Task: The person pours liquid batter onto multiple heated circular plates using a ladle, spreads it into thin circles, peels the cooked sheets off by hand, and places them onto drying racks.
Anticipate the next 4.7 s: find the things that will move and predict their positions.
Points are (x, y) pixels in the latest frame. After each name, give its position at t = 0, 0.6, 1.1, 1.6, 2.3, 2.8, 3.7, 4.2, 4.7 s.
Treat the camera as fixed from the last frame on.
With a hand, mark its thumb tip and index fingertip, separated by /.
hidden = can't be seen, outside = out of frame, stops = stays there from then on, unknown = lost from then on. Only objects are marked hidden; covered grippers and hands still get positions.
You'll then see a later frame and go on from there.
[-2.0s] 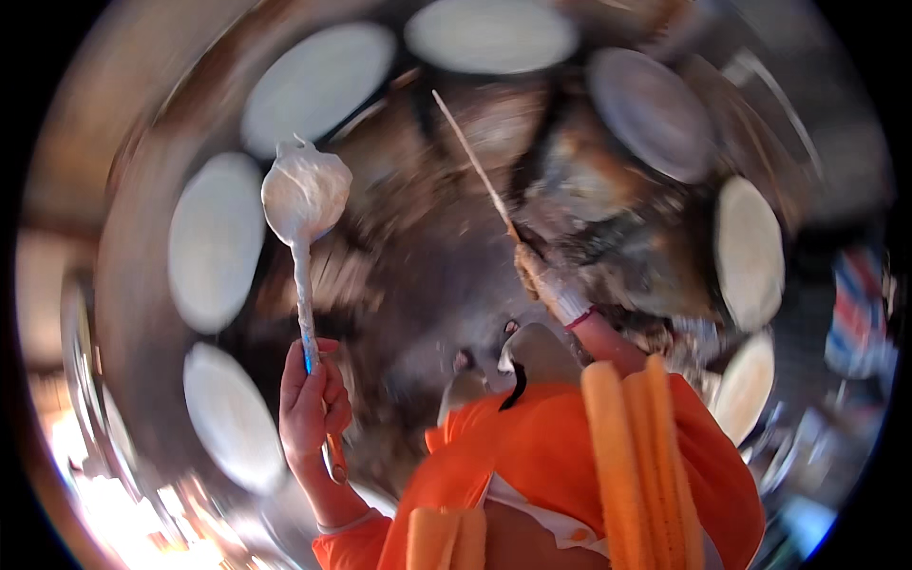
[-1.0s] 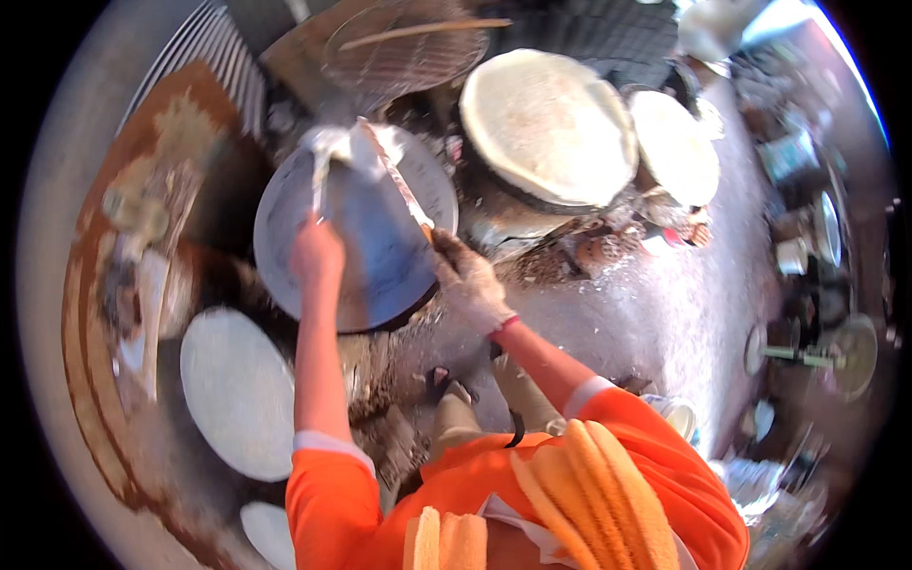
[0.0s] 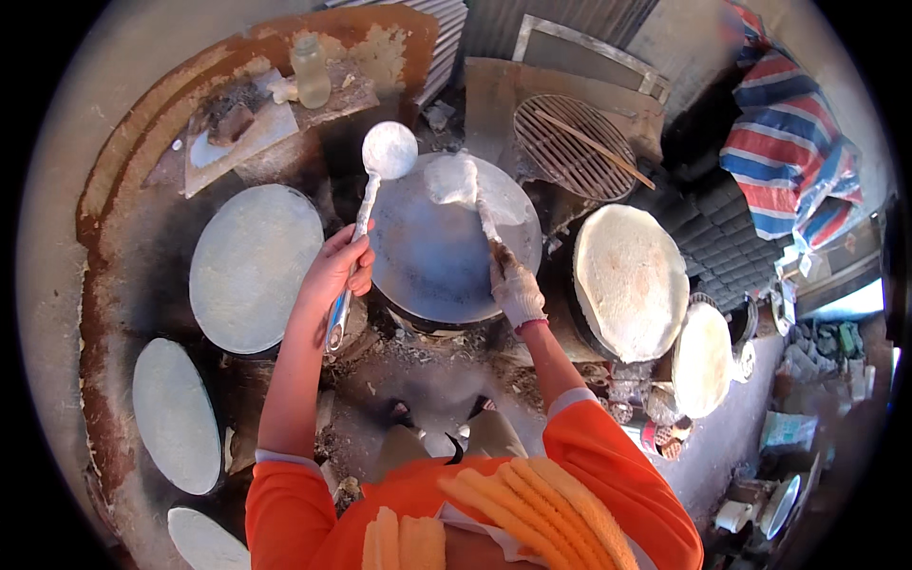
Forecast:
metal ladle with blue-trimmed handle: (366, 209) (352, 206) (365, 221) (351, 347) (252, 319) (250, 405) (316, 368) (358, 376) (405, 360)
long spreader blade with wooden handle: (487, 228) (439, 231) (456, 231) (440, 295) (346, 290) (429, 333) (443, 331) (457, 327) (470, 329)
left hand: (360, 239)/(370, 226) (361, 235)/(362, 239) (359, 262)/(352, 235) (349, 406)/(340, 377) (261, 378)/(260, 347) (270, 449)/(264, 417) (329, 408)/(328, 383) (370, 414)/(371, 389) (395, 402)/(413, 382)
right hand: (492, 267)/(497, 249) (469, 274)/(464, 249) (474, 279)/(470, 259) (491, 325)/(478, 313) (343, 325)/(339, 334) (414, 356)/(404, 371) (451, 367)/(444, 375) (477, 365)/(473, 362) (507, 354)/(505, 350)

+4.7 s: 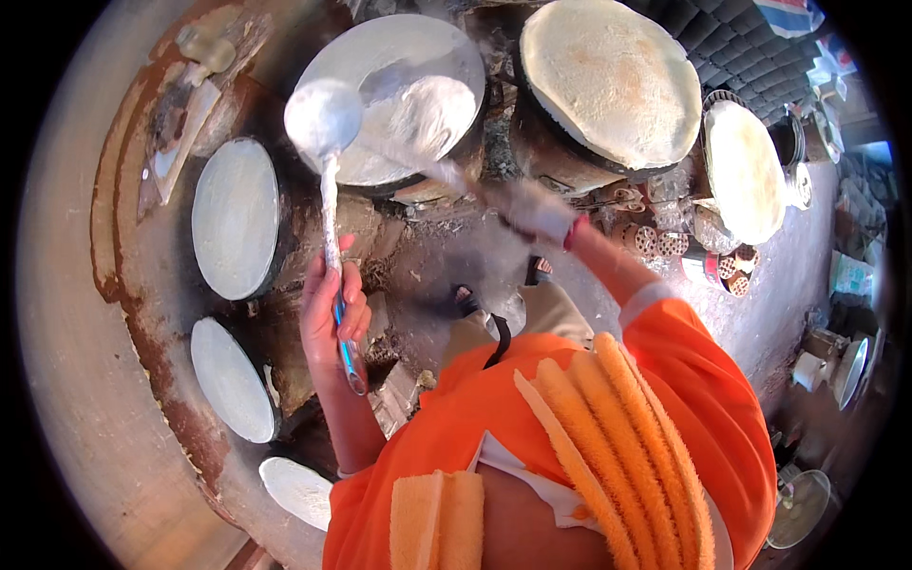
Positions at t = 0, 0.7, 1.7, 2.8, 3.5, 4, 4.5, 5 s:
metal ladle with blue-trimmed handle: (331, 225) (346, 186) (293, 246) (317, 167) (313, 181) (386, 175) (419, 190) (519, 185)
long spreader blade with wooden handle: (449, 174) (444, 62) (408, 125) (399, 141) (458, 106) (373, 182) (441, 272) (516, 254)
thin round cooked sheet: (610, 83) (610, 83) (610, 83) (610, 83) (610, 83) (610, 83) (633, 77) (675, 49)
left hand: (333, 272)/(350, 245) (341, 225)/(357, 204) (299, 279)/(310, 253) (327, 177)/(328, 184) (308, 211)/(331, 194) (390, 210)/(402, 202) (431, 267)/(449, 226) (523, 247)/(534, 220)
right hand: (497, 188)/(500, 185) (489, 113)/(495, 108) (442, 160)/(435, 133) (435, 176)/(430, 161) (471, 133)/(467, 123) (442, 199)/(442, 142) (574, 112)/(585, 108) (701, 48)/(703, 50)

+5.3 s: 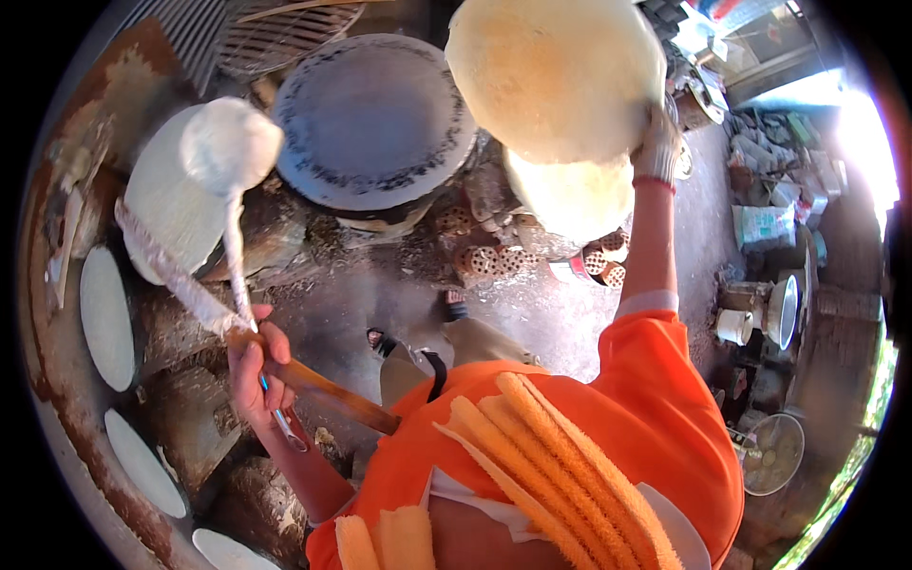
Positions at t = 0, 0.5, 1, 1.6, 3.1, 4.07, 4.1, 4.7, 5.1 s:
metal ladle with blue-trimmed handle: (237, 264) (246, 317) (259, 497) (482, 569) outside (232, 384) (236, 349) (369, 81) (386, 63)
long spreader blade with wooden handle: (249, 339) (268, 385) (277, 506) outside outside (386, 223) (406, 201) (422, 102) (421, 103)
thin round cooked sheet: (556, 74) (574, 166) (566, 147) stops
left hand: (255, 337)/(267, 307) (266, 388)/(273, 352) (288, 506)/(282, 495) (482, 562)/(480, 557) outside (244, 435)/(263, 421) (247, 404)/(269, 391) (333, 127)/(347, 94) (346, 102)/(371, 69)
right hand: (638, 111)/(636, 116) (621, 219)/(625, 228) (346, 196)/(350, 192) outside outside (390, 251)/(384, 233) (413, 233)/(407, 219) (412, 160)/(421, 141) (397, 162)/(419, 149)

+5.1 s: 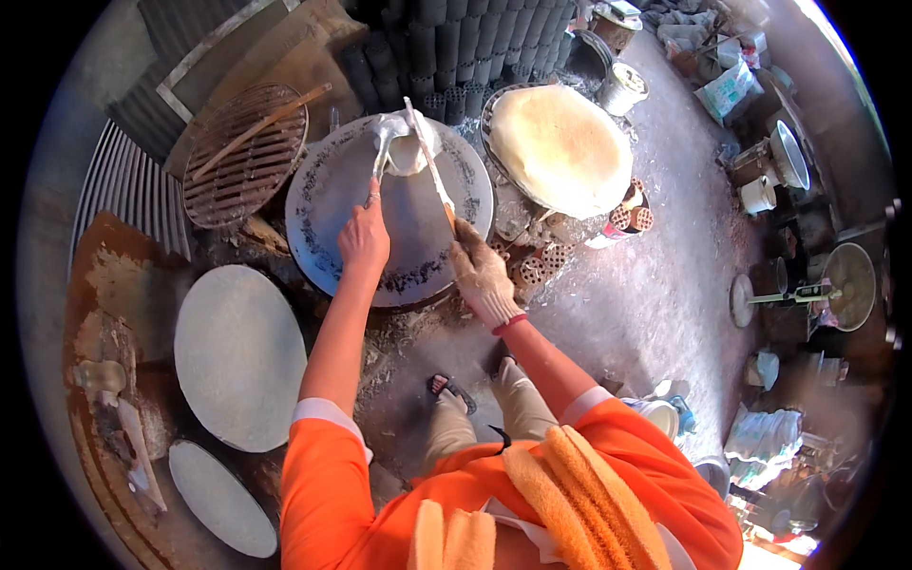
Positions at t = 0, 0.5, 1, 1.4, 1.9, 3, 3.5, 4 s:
metal ladle with blue-trimmed handle: (379, 168) (297, 247) (300, 242) (280, 257) (288, 213) (215, 368) (262, 497) (284, 452)
long spreader blade with wooden handle: (439, 188) (412, 187) (406, 171) (397, 168) (380, 220) (343, 305) (384, 303) (426, 301)
left hand: (367, 222)/(370, 181) (314, 280)/(296, 256) (317, 271)/(304, 248) (310, 279)/(287, 258) (309, 247)/(289, 228) (230, 397)/(233, 375) (271, 521)/(276, 505) (295, 482)/(300, 464)
right hand: (454, 250)/(461, 228) (438, 237)/(439, 218) (445, 215)/(441, 197) (440, 206)/(431, 190) (439, 234)/(423, 221) (354, 347)/(352, 343) (394, 340)/(389, 343) (431, 348)/(429, 349)

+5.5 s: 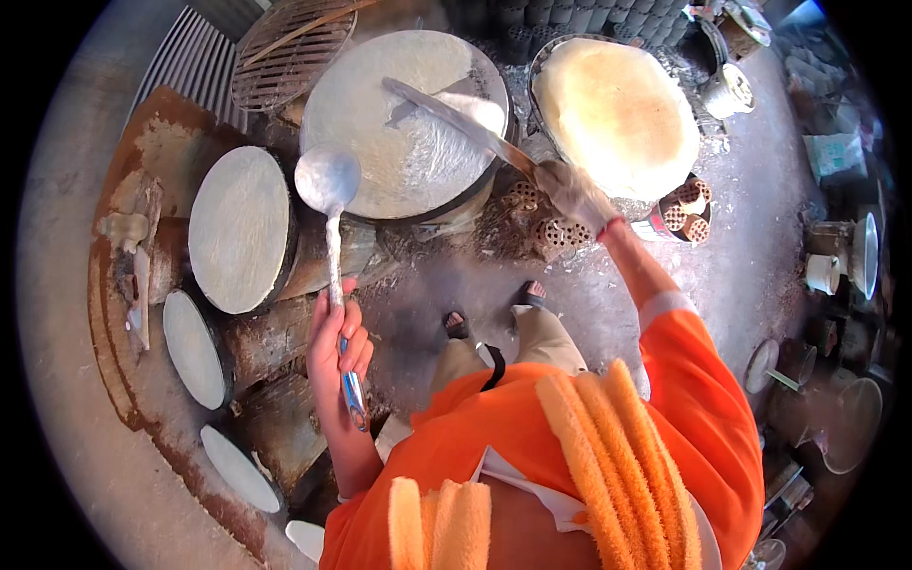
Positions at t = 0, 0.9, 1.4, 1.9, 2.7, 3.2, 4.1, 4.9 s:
metal ladle with blue-trimmed handle: (335, 271) (266, 228) (290, 218) (312, 178) (286, 208) (239, 368) outside (563, 515)
long spreader blade with wooden handle: (487, 138) (509, 139) (465, 124) (445, 166) (404, 169) (397, 399) outside (575, 496)
thin round cooked sheet: (305, 540) (305, 540) (305, 540) (305, 540) (305, 540) (305, 540) (305, 540) (324, 529)
left hand: (334, 309)/(348, 286) (301, 261)/(316, 245) (302, 247)/(318, 236) (326, 189)/(327, 197) (289, 205)/(307, 207) (276, 350)/(284, 346) outside (583, 496)/(576, 493)
right hand: (535, 184)/(535, 193) (507, 206)/(513, 183) (487, 171)/(489, 148) (457, 217)/(459, 195) (429, 219)/(424, 191) (449, 236)/(446, 216) (345, 517)/(333, 515) (268, 512)/(266, 508)

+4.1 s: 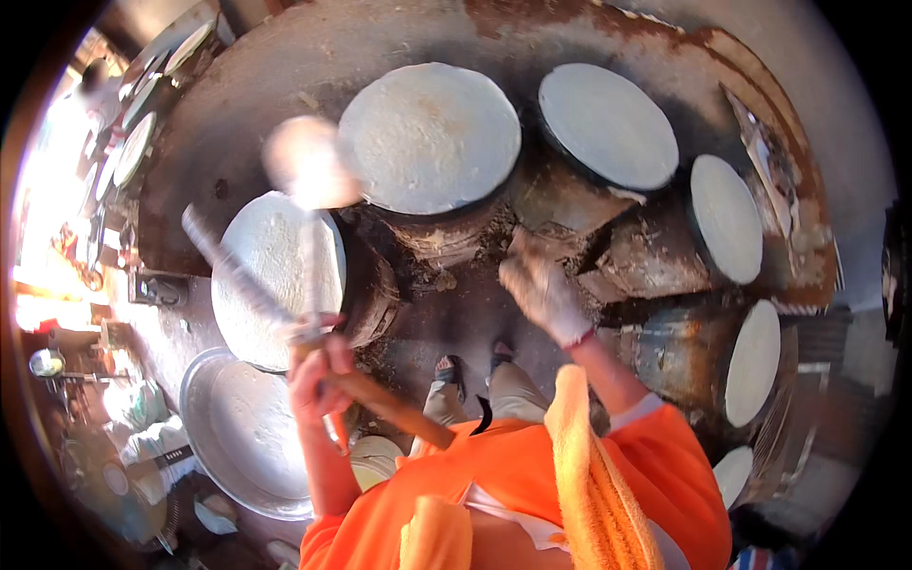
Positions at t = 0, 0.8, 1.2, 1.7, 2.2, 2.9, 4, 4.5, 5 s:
metal ladle with blue-trimmed handle: (316, 278) (315, 449) (252, 444) (252, 444) (252, 444) (252, 444) hidden hidden hidden
long spreader blade with wooden handle: (306, 339) (327, 456) (322, 444) (322, 444) (322, 444) (322, 444) (322, 444) hidden hidden
thin round cooked sheet: (429, 138) (435, 127) (370, 121) (280, 243) (309, 280) (280, 288) (165, 287) (701, 440) outside
left hand: (318, 356)/(327, 321) (318, 456)/(325, 451) (263, 384)/(233, 374) (235, 292)/(233, 285) (258, 365)/(238, 349) (314, 360)/(297, 346) (253, 411)/(236, 357) (501, 546)/(556, 522) outside
right hand: (511, 258)/(514, 231) (518, 75)/(524, 78) (487, 102)/(487, 89) (387, 62)/(385, 45) (282, 191)/(288, 186) (359, 264)/(348, 265) (261, 185)/(253, 168) (738, 487)/(763, 458) outside

